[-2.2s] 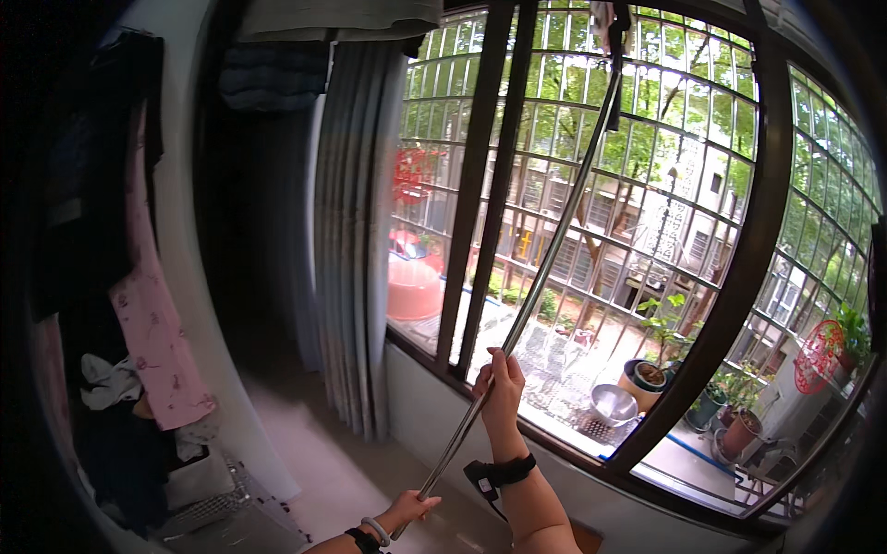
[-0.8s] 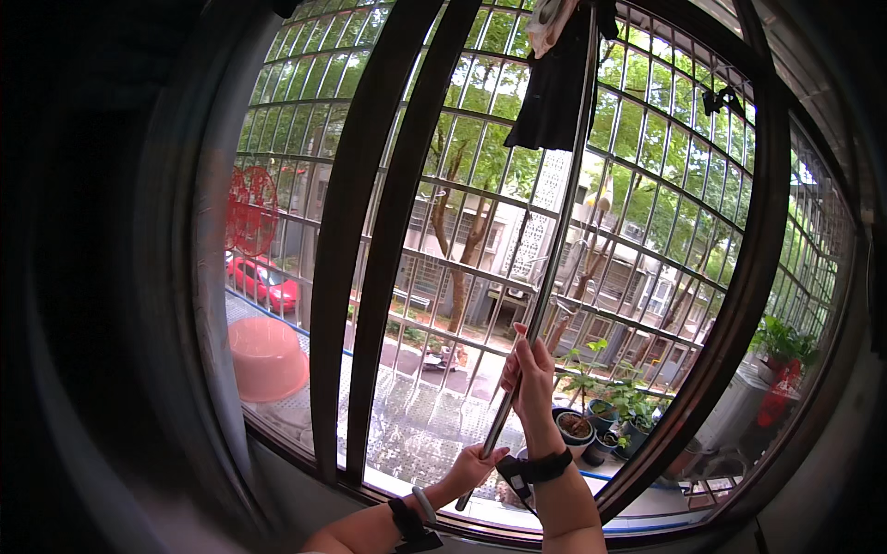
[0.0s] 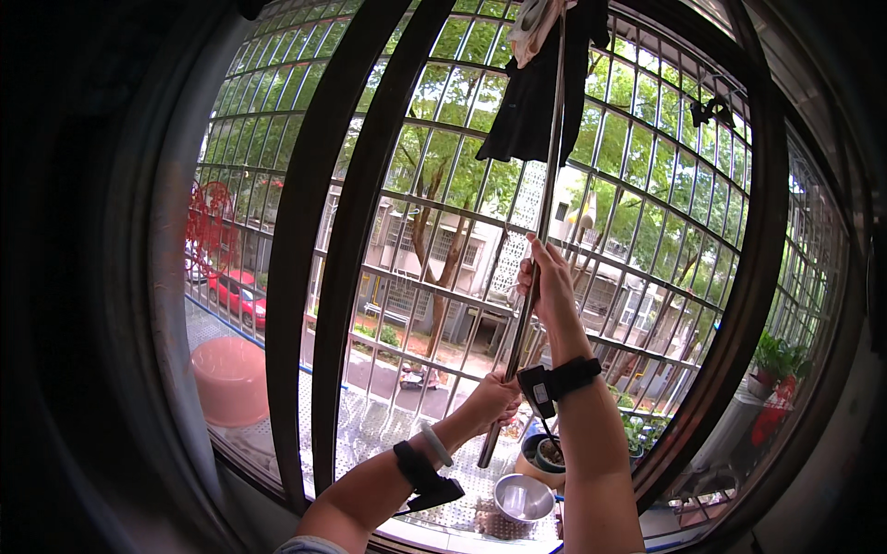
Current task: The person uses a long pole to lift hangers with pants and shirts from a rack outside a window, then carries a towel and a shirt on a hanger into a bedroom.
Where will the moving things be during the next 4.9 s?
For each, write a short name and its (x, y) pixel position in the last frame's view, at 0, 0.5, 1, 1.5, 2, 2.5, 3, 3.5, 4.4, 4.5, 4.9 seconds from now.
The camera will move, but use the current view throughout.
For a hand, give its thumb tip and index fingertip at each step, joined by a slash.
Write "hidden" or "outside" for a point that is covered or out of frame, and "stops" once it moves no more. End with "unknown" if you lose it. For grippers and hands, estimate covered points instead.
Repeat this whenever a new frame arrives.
long metal clothes pole: (553, 159) (559, 164) (564, 146) (561, 201) (560, 285) (565, 343) (597, 404) (531, 424) hidden hidden hidden
black smiley T-shirt on hanger: (545, 80) (545, 80) (560, 75) (561, 125) (559, 196) (581, 274) (598, 346) (539, 447) hidden hidden hidden
left hand: (526, 374)/(515, 393) (537, 361)/(528, 378) (543, 332)/(533, 352) (520, 430)/(510, 446) (517, 500)/(505, 507) (516, 542)/outside outside outside/(324, 550) unknown
right hand: (535, 241)/(526, 238) (544, 238)/(538, 241) (551, 212)/(541, 213) (538, 275)/(535, 282) (524, 383)/(526, 392) (516, 483)/(513, 482) outside outside unknown

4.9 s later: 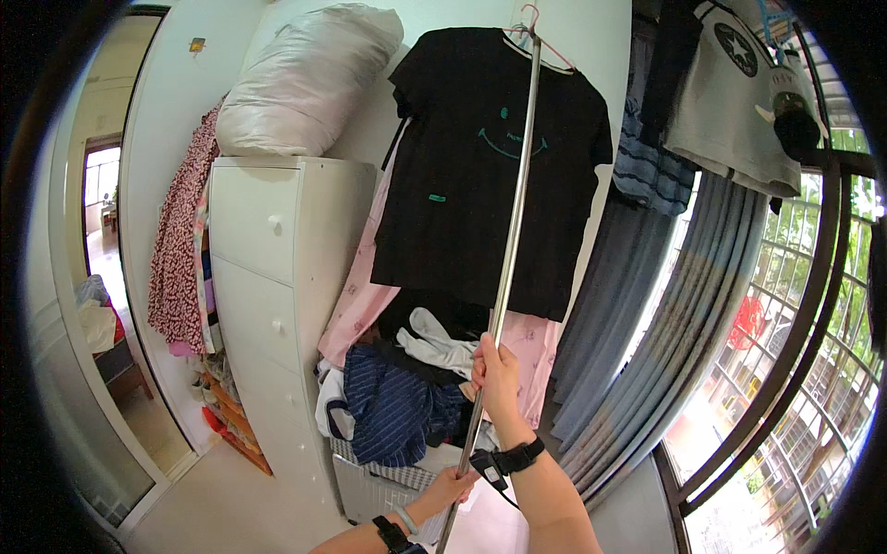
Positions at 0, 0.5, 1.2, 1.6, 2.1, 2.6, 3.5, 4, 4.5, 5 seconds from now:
long metal clothes pole: (514, 235) (496, 217) (539, 276) (606, 370) outside outside hidden hidden hidden hidden
black smiley T-shirt on hanger: (492, 173) (484, 168) (480, 198) (480, 198) (480, 198) hidden hidden hidden hidden hidden
sliding window pane with red paper decoration: (762, 332) (762, 332) (762, 332) (762, 332) (762, 332) (762, 332) (762, 332) (757, 360) (759, 358) (777, 386)
left hand: (478, 473)/(472, 484) (462, 435)/(451, 444) (475, 490)/(462, 502) (476, 549)/(472, 546) outside outside (695, 518)/(693, 514) (726, 473)/(715, 461) (723, 478)/(719, 468) (729, 508)/(731, 502)
right hand: (484, 338)/(478, 357) (470, 298)/(462, 320) (476, 410)/(469, 425) (518, 468)/(523, 460) outside outside outside outside outside outside

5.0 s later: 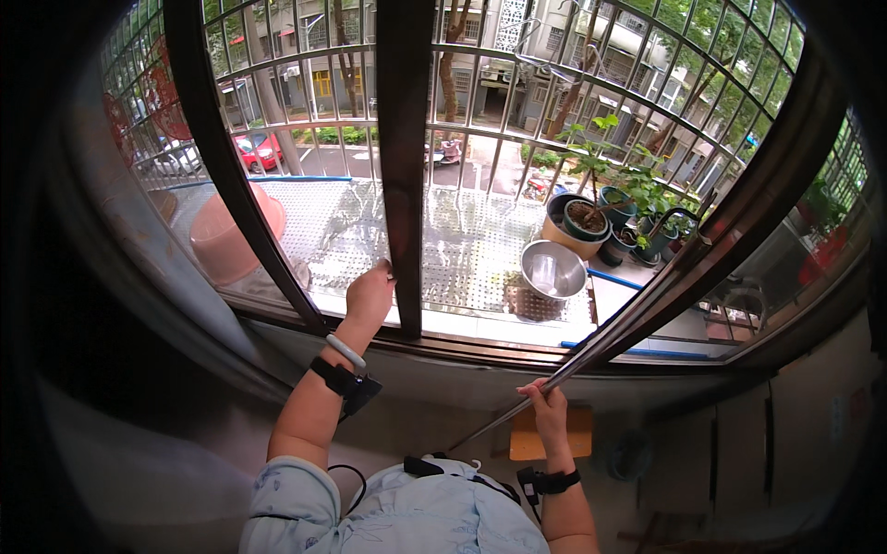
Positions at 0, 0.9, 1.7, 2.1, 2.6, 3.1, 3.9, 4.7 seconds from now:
long metal clothes pole: (603, 342) (641, 370) (665, 409) (673, 431) (691, 524) outside outside (755, 553)
sliding window pane with red paper decoration: (236, 111) (434, 102) (526, 128) (523, 141) (523, 141) (523, 141) hidden hidden
left hand: (394, 279)/(386, 272) (494, 279)/(516, 230) (568, 292)/(599, 249) (572, 290)/(600, 248) (620, 354)/(628, 343) (646, 518)/(649, 514) (700, 524)/(701, 521) (702, 522)/(701, 520)
right hand: (530, 387)/(531, 389) (555, 404)/(557, 405) (579, 428)/(577, 428) (582, 441)/(581, 442) (612, 510)/(610, 511) outside outside (731, 546)/(729, 548)

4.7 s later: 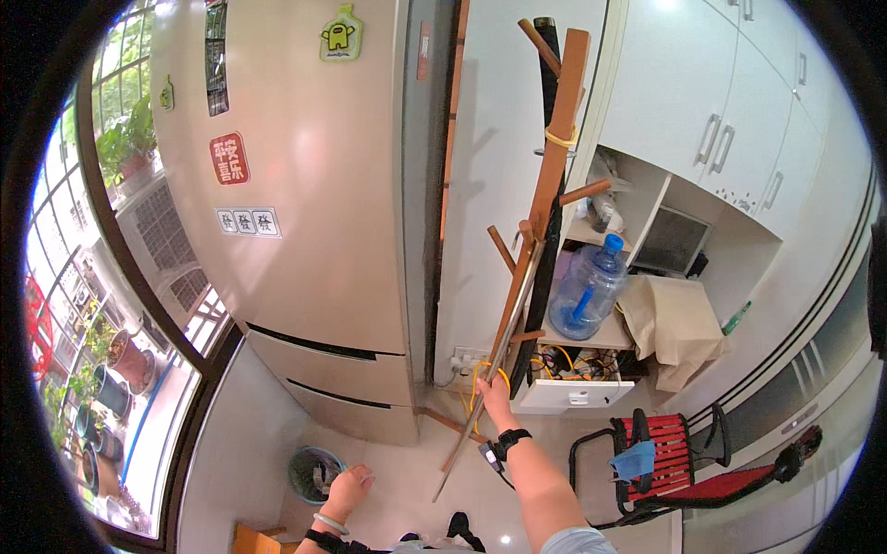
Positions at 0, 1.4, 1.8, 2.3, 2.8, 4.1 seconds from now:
long metal clothes pole: (496, 363) (510, 329) (510, 329) hidden hidden hidden
small blue towel: (633, 461) (633, 461) (633, 461) (633, 461) (628, 457) outside
left hand: (369, 481)/(368, 478) (447, 510)/(447, 501) (541, 509)/(540, 501) (608, 471)/(608, 457) (618, 461)/(611, 446) (668, 552)/(662, 552)
right hand: (477, 380)/(480, 383) (548, 536)/(545, 534) (605, 539)/(602, 537) outside (643, 541)/(641, 541) outside

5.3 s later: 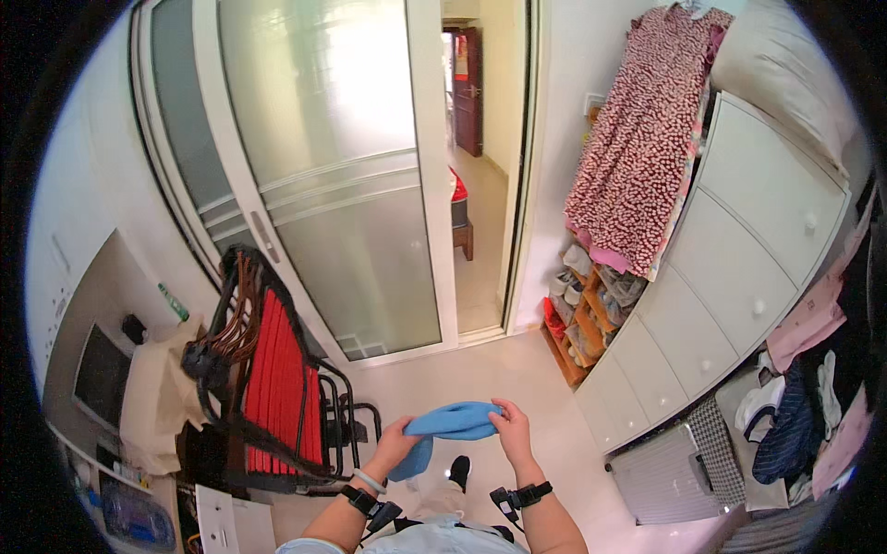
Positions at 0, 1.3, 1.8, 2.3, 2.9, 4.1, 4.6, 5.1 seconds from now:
small blue towel: (443, 425) (492, 242) (469, 203) (465, 202) (438, 201) (448, 186) (447, 172) (424, 164)
frosted glass sliding door: (340, 173) (340, 173) (340, 173) (338, 160) (291, 184) (274, 223) stops
left hand: (425, 434)/(422, 421) (486, 246)/(481, 244) (462, 208)/(458, 203) (461, 206)/(455, 202) (434, 212)/(429, 208) (444, 195)/(441, 193) (436, 180)/(435, 175) (427, 165)/(428, 167)
right hand: (491, 413)/(492, 400) (520, 232)/(522, 225) (582, 109)/(594, 101) (574, 108)/(583, 102) (499, 218)/(497, 217) (457, 185)/(457, 183) (456, 174)/(456, 170) (427, 171)/(429, 169)

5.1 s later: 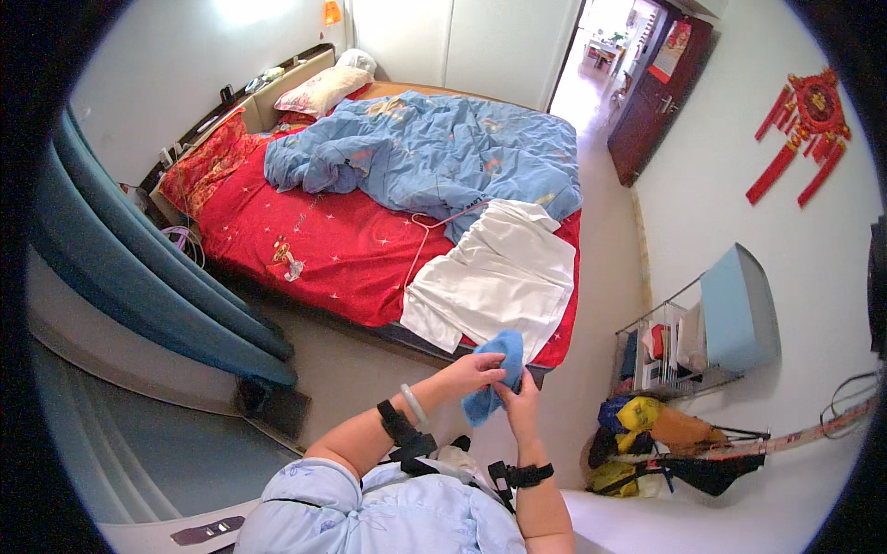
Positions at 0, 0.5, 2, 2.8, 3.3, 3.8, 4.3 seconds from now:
small blue towel: (496, 371) (550, 330) (669, 323) (693, 264) (678, 193) (664, 148) (658, 126)
white garment on pink hanger: (495, 281) (490, 279) (589, 232) (646, 227) (647, 150) (635, 132) (631, 124)
left hand: (502, 372)/(507, 360) (418, 298)/(417, 300) (575, 187)/(569, 188) (652, 165)/(648, 165) (650, 112)/(647, 113) (638, 97)/(635, 96) (635, 91)/(634, 91)
right hand: (494, 383)/(508, 364) (570, 328)/(567, 323) (681, 312)/(674, 311) (701, 255)/(697, 258) (683, 187)/(680, 190) (669, 145)/(666, 142) (663, 123)/(661, 122)

